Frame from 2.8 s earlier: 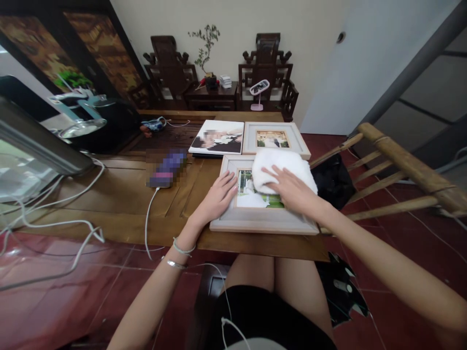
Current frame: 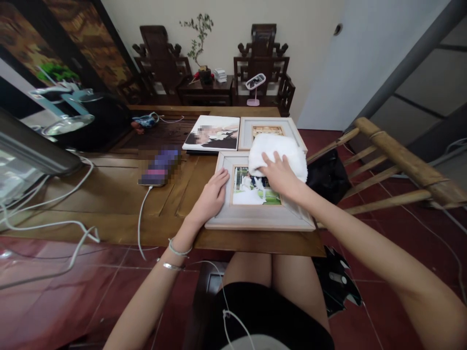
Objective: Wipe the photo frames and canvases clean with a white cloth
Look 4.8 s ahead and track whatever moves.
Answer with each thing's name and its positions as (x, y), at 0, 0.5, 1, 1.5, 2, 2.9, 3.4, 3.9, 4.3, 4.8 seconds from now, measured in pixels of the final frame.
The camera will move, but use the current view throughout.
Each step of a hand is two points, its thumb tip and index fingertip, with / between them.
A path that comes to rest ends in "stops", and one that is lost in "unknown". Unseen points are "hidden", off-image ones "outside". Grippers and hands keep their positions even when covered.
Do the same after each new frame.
white folded cloth: (278, 157) (275, 215) (264, 156) (256, 209) (253, 183) (312, 197) (300, 214) stops
light wooden frame with garden wedding photo: (256, 186) (256, 186) (256, 186) (256, 186) (256, 186) (240, 189) (248, 111) (271, 120) (272, 126) (270, 128)
left hand: (226, 185)/(233, 175) (226, 185)/(233, 175) (228, 183)/(232, 174) (225, 180)/(231, 169) (222, 179)/(225, 166) (201, 202)/(198, 194) (209, 132)/(210, 132) (242, 128)/(239, 129) (244, 131)/(239, 132) (243, 131)/(236, 131)
right hand: (274, 173)/(259, 168) (276, 241)/(253, 237) (261, 175)/(244, 171) (251, 237)/(237, 234) (256, 202)/(235, 202) (340, 229)/(312, 227) (320, 158)/(304, 165) (301, 131)/(303, 138) (299, 138)/(304, 142) (299, 141)/(303, 144)

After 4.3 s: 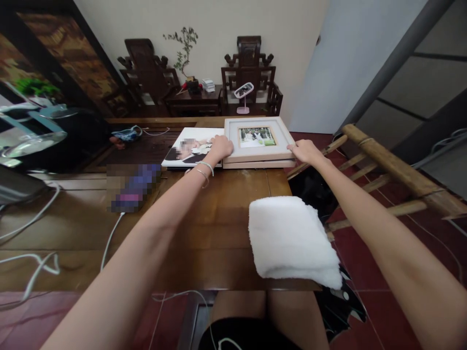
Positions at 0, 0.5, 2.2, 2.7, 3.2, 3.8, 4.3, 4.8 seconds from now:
white folded cloth: (290, 237) (290, 237) (289, 230) (335, 222) (342, 230) (350, 239) (326, 205) (289, 211)
white wedding couple portrait canvas: (195, 146) (195, 146) (193, 146) (151, 140) (183, 232) (218, 237) (222, 229) (223, 229)
left hand: (230, 143)/(225, 143) (228, 142)/(223, 143) (175, 150)/(169, 149) (106, 152)/(106, 149) (126, 223)/(129, 214) (177, 229)/(169, 227) (179, 218)/(179, 214) (179, 220)/(175, 218)
right hand: (287, 147)/(293, 151) (287, 151)/(292, 154) (275, 253)/(268, 252) (334, 205)/(346, 226) unknown

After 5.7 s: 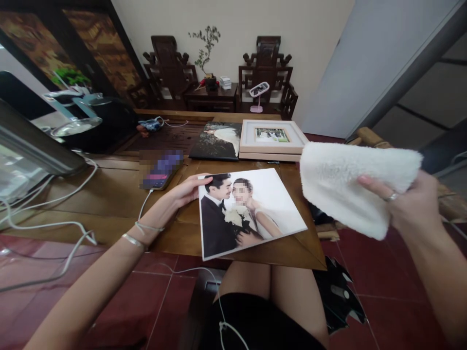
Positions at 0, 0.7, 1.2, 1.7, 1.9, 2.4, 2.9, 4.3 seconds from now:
white folded cloth: (354, 183) (298, 206) (295, 197) (292, 195) (301, 229) (289, 179) (298, 214) (292, 214)
white wedding couple portrait canvas: (247, 208) (252, 197) (256, 199) stops
left hand: (215, 181)/(216, 179) (229, 186)/(222, 175) (233, 200)/(235, 183) (233, 202)/(234, 185) (233, 204)/(234, 186) (232, 204)/(234, 187) (229, 202)/(233, 187) (228, 200)/(231, 183)
right hand: (353, 177)/(365, 173) (284, 232)/(281, 233) (297, 212)/(280, 214) (292, 208)/(274, 208) (291, 251)/(285, 259) (294, 195)/(274, 189) (301, 239)/(284, 242) (298, 241)/(273, 240)

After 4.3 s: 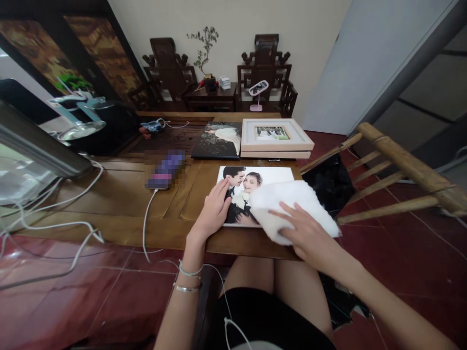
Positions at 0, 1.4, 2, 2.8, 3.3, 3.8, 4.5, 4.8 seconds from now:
white folded cloth: (293, 209) (266, 173) (272, 201) (296, 222) (272, 174) (270, 170) (299, 200) (288, 166)
right hand: (300, 235)/(275, 235) (255, 186)/(245, 182) (275, 223)/(252, 219) (304, 252)/(282, 256) (269, 188)/(255, 186) (270, 183)/(256, 182) (309, 225)/(287, 224) (294, 178)/(276, 174)

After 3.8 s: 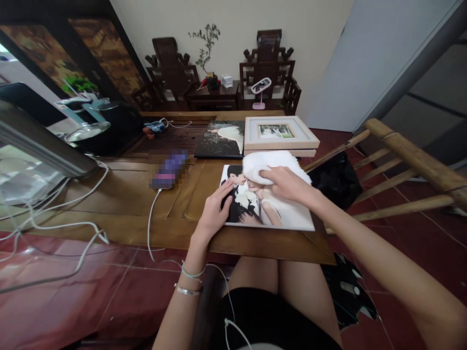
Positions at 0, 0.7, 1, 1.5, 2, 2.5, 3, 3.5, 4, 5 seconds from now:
white folded cloth: (274, 169) (304, 200) (293, 165) (309, 218) (293, 173) (304, 210) (292, 184) (288, 201) (276, 184) (272, 196)
right hand: (274, 182)/(260, 181) (316, 226)/(292, 224) (299, 177)/(280, 173) (321, 250)/(294, 247) (299, 188)/(280, 183) (313, 241)/(289, 240) (300, 204)/(278, 198) (286, 224)/(266, 222) (276, 201)/(258, 198) (276, 217)/(253, 215)

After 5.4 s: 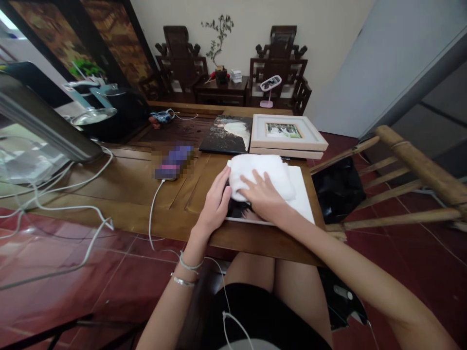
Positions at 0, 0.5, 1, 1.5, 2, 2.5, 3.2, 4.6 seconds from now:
white folded cloth: (260, 178) (297, 208) (250, 163) (291, 165) (303, 223) (295, 163) (311, 228) (291, 170)
left hand: (230, 188)/(233, 170) (240, 193)/(243, 178) (237, 193)/(245, 182) (236, 191)/(244, 182) (237, 191)/(243, 178) stops
right hand: (251, 196)/(239, 193) (312, 236)/(284, 233) (253, 176)/(239, 176) (303, 182)/(286, 179) (322, 256)/(291, 254) (308, 179)/(291, 176) (329, 260)/(306, 264) (294, 187)/(275, 181)

